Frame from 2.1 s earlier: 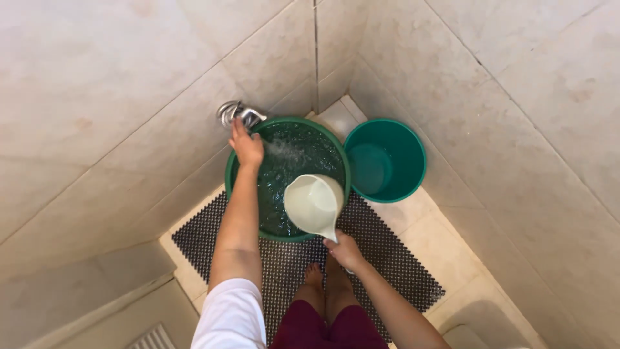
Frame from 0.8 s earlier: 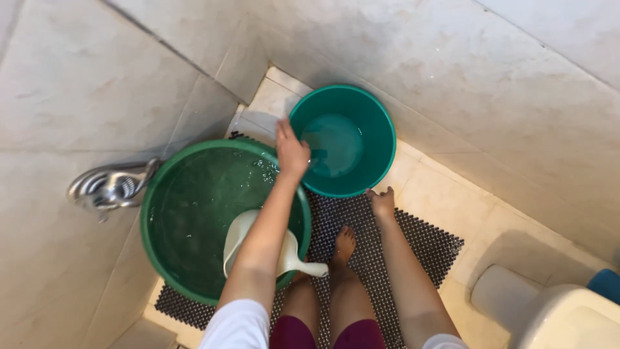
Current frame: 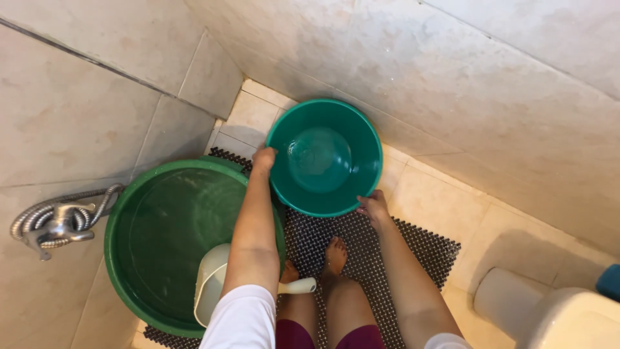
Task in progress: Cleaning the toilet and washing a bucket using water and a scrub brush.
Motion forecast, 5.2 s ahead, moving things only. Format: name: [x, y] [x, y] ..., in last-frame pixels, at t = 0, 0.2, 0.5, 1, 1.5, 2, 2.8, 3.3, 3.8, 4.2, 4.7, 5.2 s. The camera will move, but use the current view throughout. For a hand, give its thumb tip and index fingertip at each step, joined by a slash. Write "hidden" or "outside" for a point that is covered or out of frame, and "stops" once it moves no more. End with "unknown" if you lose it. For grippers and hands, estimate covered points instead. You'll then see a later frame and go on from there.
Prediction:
teal plastic bucket: [325, 158] [335, 173] [364, 201] [360, 260] [352, 271] [356, 264] [385, 281] [388, 275] [383, 263] [378, 280] [440, 312] [440, 312]
left hand: [275, 151]/[262, 143] [279, 165]/[279, 159] [291, 182]/[294, 180] [265, 223]/[271, 230] [252, 242]/[257, 234] [267, 245]/[269, 242] [308, 245]/[303, 237] [332, 258]/[332, 245] [332, 256]/[332, 240] [338, 279]/[339, 250] outside outside
right hand: [358, 195]/[365, 191] [377, 209]/[383, 205] [409, 250]/[419, 243] outside outside outside outside [426, 327]/[431, 314] [416, 313]/[433, 297] [403, 336]/[418, 319] outside outside

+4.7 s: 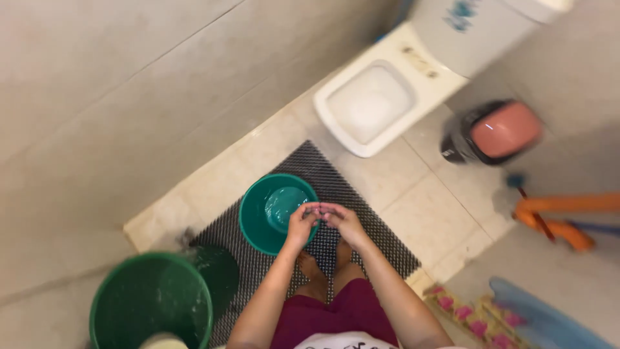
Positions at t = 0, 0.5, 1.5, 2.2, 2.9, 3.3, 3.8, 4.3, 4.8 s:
purple cleaner bottle: hidden outside outside outside [402, 192] [343, 217] [332, 220] [338, 206] [334, 219]
orange bottle cap: hidden outside outside outside [414, 161] [322, 185] hidden hidden hidden
blue scrub brush: hidden outside [611, 199] outside [415, 142] [344, 171] [323, 183] [360, 202] [305, 203]
left hand: [317, 212]/[319, 204] [503, 163]/[510, 154] outside outside [419, 166]/[413, 148] [336, 194]/[332, 175] [288, 194]/[287, 201] [327, 206]/[339, 218] [321, 223]/[345, 231]
right hand: [327, 215]/[322, 205] [517, 169]/[518, 156] [609, 180]/outside [596, 184]/outside [372, 209]/[394, 168] [340, 233]/[349, 198] [333, 237]/[338, 210] [327, 198]/[338, 204] [316, 219]/[328, 215]

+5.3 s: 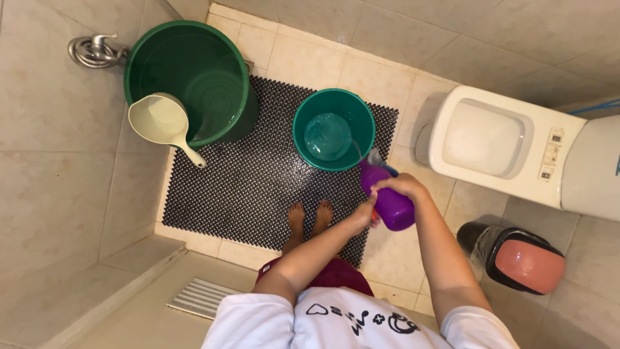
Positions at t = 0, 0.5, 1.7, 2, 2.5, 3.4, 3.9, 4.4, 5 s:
teal plastic bucket: [333, 131] [333, 131] [333, 131] [333, 131] [311, 116] [291, 114] [292, 116] [266, 105] [268, 118]
purple cleaner bottle: [388, 198] [364, 186] [363, 182] [367, 169] [348, 149] [337, 152] stops
orange bottle cap: [375, 215] [334, 135] [376, 156] [387, 157] [358, 138] [354, 148] stops
blue scrub brush: [382, 164] [379, 152] [393, 160] [396, 159] [365, 137] [350, 147] [350, 157] [350, 157] [361, 144]
left hand: [373, 190]/[381, 212] [340, 135]/[336, 126] [367, 173]/[377, 176] [337, 161]/[345, 148] [322, 154]/[323, 153] [272, 113]/[270, 111] [271, 113]/[269, 113] [286, 133]/[281, 133] [265, 129]/[257, 121]
right hand: [373, 190]/[384, 193] [360, 193]/[368, 185] [347, 189]/[375, 178] [354, 174]/[374, 173] [337, 153]/[353, 149] [336, 166]/[347, 155] [362, 140]/[363, 140] [362, 161]/[366, 162] [365, 159]/[373, 155]

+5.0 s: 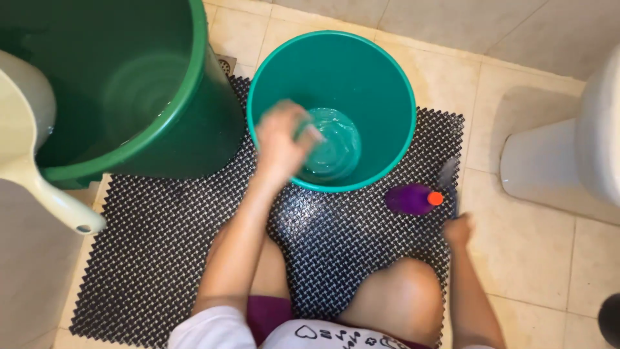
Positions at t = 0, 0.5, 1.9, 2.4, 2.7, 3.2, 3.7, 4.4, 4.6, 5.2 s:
teal plastic bucket: [331, 113] [333, 138] [319, 147] [320, 148] [321, 147] [322, 143] [334, 149] [331, 147] [320, 133] [302, 144]
blue scrub brush: [451, 194] [342, 139] [339, 156] [335, 143] [306, 129] [303, 147] [299, 169] [313, 152] [286, 161] [317, 166]
left hand: [320, 136]/[305, 117] [262, 129]/[267, 99] [254, 135]/[260, 99] [253, 135]/[262, 99] [255, 136]/[262, 100] [272, 137]/[283, 107] [277, 137]/[287, 108] [278, 139]/[292, 112] [261, 130]/[263, 102] [307, 92]/[323, 81]
right hand: [450, 219]/[463, 215] [372, 158]/[382, 152] [352, 166]/[355, 165] [349, 156]/[352, 156] [322, 146]/[319, 141] [302, 154]/[299, 151] [308, 174]/[309, 167] [318, 152]/[315, 146] [293, 157]/[290, 149] [328, 174]/[325, 165]

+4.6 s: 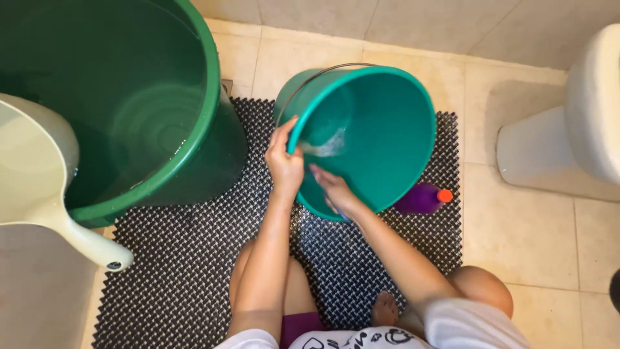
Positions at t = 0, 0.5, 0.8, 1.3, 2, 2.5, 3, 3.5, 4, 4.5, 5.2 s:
teal plastic bucket: [356, 141] [336, 155] [353, 145] [357, 139] [354, 127] [365, 138] [371, 151] [376, 143] [375, 143] [356, 116] [330, 106]
blue scrub brush: [318, 175] [344, 176] [366, 138] [352, 160] [329, 199] [323, 171] [375, 148] [363, 107] [328, 172] [353, 164] [422, 129]
left hand: [293, 147]/[295, 118] [335, 102]/[351, 89] [298, 138]/[303, 123] [295, 150]/[297, 140] [301, 140]/[296, 140] [300, 136]/[293, 140] [302, 134]/[296, 136] [300, 140]/[300, 118] [303, 131]/[297, 118] [294, 121]/[282, 117] [356, 172]/[365, 141]
right hand: [319, 171]/[312, 163] [353, 182]/[346, 174] [369, 146]/[365, 142] [309, 155]/[305, 150] [317, 182]/[313, 171] [332, 173]/[329, 166] [378, 150]/[379, 151] [365, 118]/[366, 122] [319, 150]/[318, 148] [354, 172]/[354, 162] [406, 146]/[407, 150]

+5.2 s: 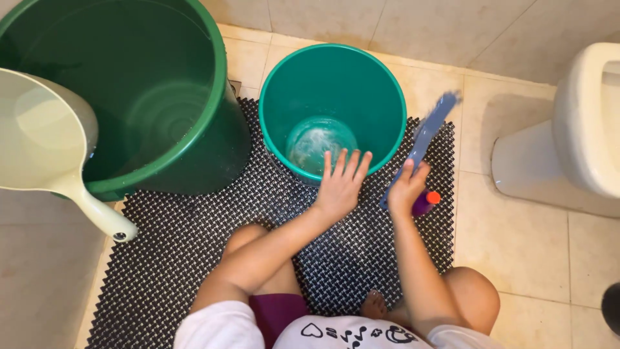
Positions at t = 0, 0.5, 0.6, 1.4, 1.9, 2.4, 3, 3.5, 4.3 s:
teal plastic bucket: [331, 114] [323, 106] [317, 107] [348, 149] [362, 153] [370, 152] [352, 156] [333, 157] [345, 159]
cream water dipper: [45, 136] [45, 136] [45, 136] [45, 136] [79, 107] [151, 86] [204, 67] [317, 55] [452, 162]
blue scrub brush: [422, 143] [364, 209] [359, 211] [357, 228] [356, 241] stops
left hand: [353, 181]/[363, 151] [358, 140]/[346, 138] [352, 126]/[338, 126] [324, 146]/[308, 127] [341, 163]/[342, 143] [355, 159]/[349, 151] [336, 158]/[329, 151] [344, 156]/[333, 124] [301, 138]/[305, 125]
right hand: [407, 160]/[408, 164] [359, 213]/[369, 208] [357, 212]/[367, 205] [123, 202]/[153, 175] [155, 143]/[152, 141] [214, 122]/[217, 107] [250, 127]/[242, 114] [319, 91]/[321, 91] [448, 190]/[447, 190]

